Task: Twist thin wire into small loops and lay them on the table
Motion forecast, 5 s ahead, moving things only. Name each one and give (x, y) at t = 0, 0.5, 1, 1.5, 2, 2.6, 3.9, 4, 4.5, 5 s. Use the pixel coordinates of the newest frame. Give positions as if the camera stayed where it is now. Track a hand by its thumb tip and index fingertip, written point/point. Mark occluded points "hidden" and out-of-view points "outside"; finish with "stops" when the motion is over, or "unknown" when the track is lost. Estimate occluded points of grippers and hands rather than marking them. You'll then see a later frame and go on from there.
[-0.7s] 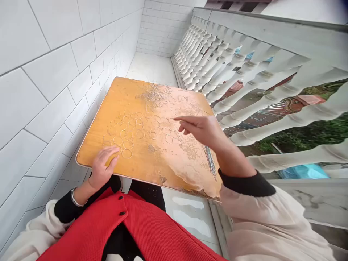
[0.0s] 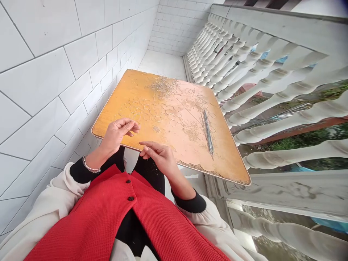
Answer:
thin silver wire: (137, 139) (128, 148) (128, 148) (128, 148) (133, 150) (132, 145) (131, 144) (133, 143) (134, 145) (134, 148)
left hand: (136, 121)/(136, 126) (136, 129)/(138, 132) (137, 131)/(138, 136) (131, 130)/(131, 134) (129, 136)/(128, 141) (130, 138)/(129, 142) (131, 141)/(131, 146) (132, 142)/(132, 146) (130, 145)/(132, 147) (132, 148)/(131, 149)
right hand: (143, 147)/(137, 144) (131, 153)/(127, 152) (128, 154)/(124, 154) (134, 154)/(132, 156) (142, 147)/(141, 146) (140, 144)/(134, 146) (134, 147)/(131, 144) (135, 146)/(133, 144) (136, 145)/(135, 146) (137, 149)/(132, 149)

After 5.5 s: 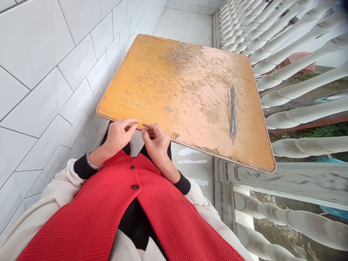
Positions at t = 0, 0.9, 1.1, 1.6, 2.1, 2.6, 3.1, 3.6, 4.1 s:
thin silver wire: (140, 127) (141, 126) (143, 124) (144, 126) (147, 123) (145, 125) (157, 122) (160, 111) (159, 113)
left hand: (136, 126)/(139, 124) (134, 125)/(140, 124) (134, 125)/(140, 123) (139, 126)/(139, 128) (143, 125)/(140, 130) (143, 130)/(140, 133) (156, 120)/(153, 124) (144, 113)/(146, 107) (143, 120)/(152, 119)
right hand: (145, 130)/(140, 126) (150, 126)/(142, 124) (150, 125)/(146, 121) (148, 122)/(147, 125) (148, 123)/(147, 127) (147, 125)/(147, 131) (160, 112)/(160, 115) (165, 105)/(163, 107) (169, 121)/(161, 121)

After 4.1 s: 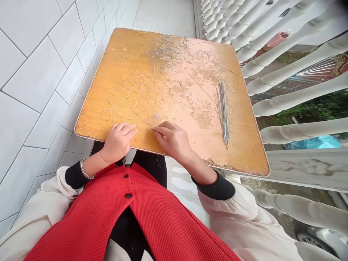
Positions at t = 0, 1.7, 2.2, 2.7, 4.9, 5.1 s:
thin silver wire: hidden hidden hidden (189, 64) outside outside
left hand: (129, 135)/(138, 132) (121, 133)/(126, 130) (118, 139)/(127, 136) (119, 138)/(128, 136) (120, 134)/(126, 132) (115, 117)/(118, 113)
right hand: (157, 131)/(149, 131) (218, 50)/(214, 51) (192, 43)/(189, 36) (198, 62)/(191, 60) outside outside

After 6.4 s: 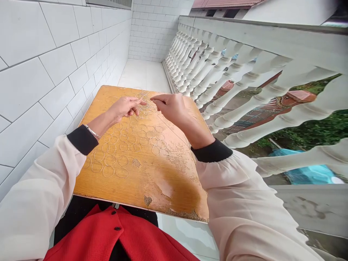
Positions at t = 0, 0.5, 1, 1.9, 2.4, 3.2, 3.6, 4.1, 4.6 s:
thin silver wire: (149, 100) (147, 104) (161, 106) (144, 149) (127, 179) (103, 205) (108, 204) (107, 207) (105, 209)
left hand: (145, 99)/(145, 107) (134, 93)/(134, 101) (136, 102)/(137, 103) (111, 138)/(117, 142) (88, 172)/(94, 167) (97, 202)/(104, 190) (87, 209)/(97, 197) (97, 218)/(104, 213) (90, 224)/(99, 221)
right hand: (154, 101)/(149, 104) (155, 104)/(150, 106) (165, 106)/(165, 109) (169, 149)/(166, 149) (160, 171)/(157, 180) (102, 209)/(100, 202) (119, 202)/(114, 196) (119, 209)/(114, 202) (120, 213)/(116, 207)

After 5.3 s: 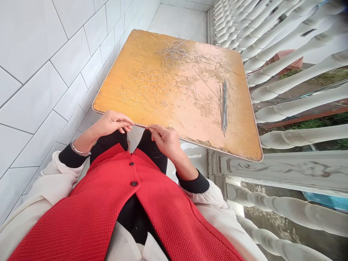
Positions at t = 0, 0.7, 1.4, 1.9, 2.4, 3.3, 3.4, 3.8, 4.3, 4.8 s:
thin silver wire: (140, 126) (143, 123) (149, 115) (149, 115) (146, 112) (141, 114) (137, 112) (135, 114) (136, 113) (130, 112)
left hand: (133, 125)/(134, 126) (138, 124)/(135, 128) (139, 106)/(138, 114) (139, 109)/(138, 117) (143, 113)/(143, 118) (147, 121)/(145, 124) (142, 115)/(143, 118) (140, 109)/(141, 112) (135, 105)/(137, 110) (133, 110)/(133, 115)
right hand: (150, 129)/(145, 131) (152, 128)/(147, 129) (153, 120)/(145, 124) (151, 122)/(144, 123) (148, 123)/(140, 126) (137, 127)/(131, 132) (139, 127)/(132, 130) (131, 134)/(129, 136) (134, 138)/(130, 143) (147, 134)/(143, 132)

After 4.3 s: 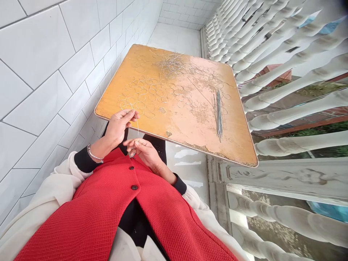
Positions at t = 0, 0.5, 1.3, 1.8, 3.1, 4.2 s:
thin silver wire: (136, 118) (130, 118) (131, 120) (129, 122) (134, 129) (135, 124)
left hand: (135, 111)/(137, 115) (133, 115)/(133, 120) (136, 122)/(134, 127) (133, 126)/(131, 130) (131, 134)/(132, 139) (132, 125)/(133, 135)
right hand: (134, 141)/(130, 147) (147, 138)/(143, 137) (149, 143)/(140, 142) (148, 141)/(145, 133) (139, 137)/(133, 131) (139, 135)/(134, 135)

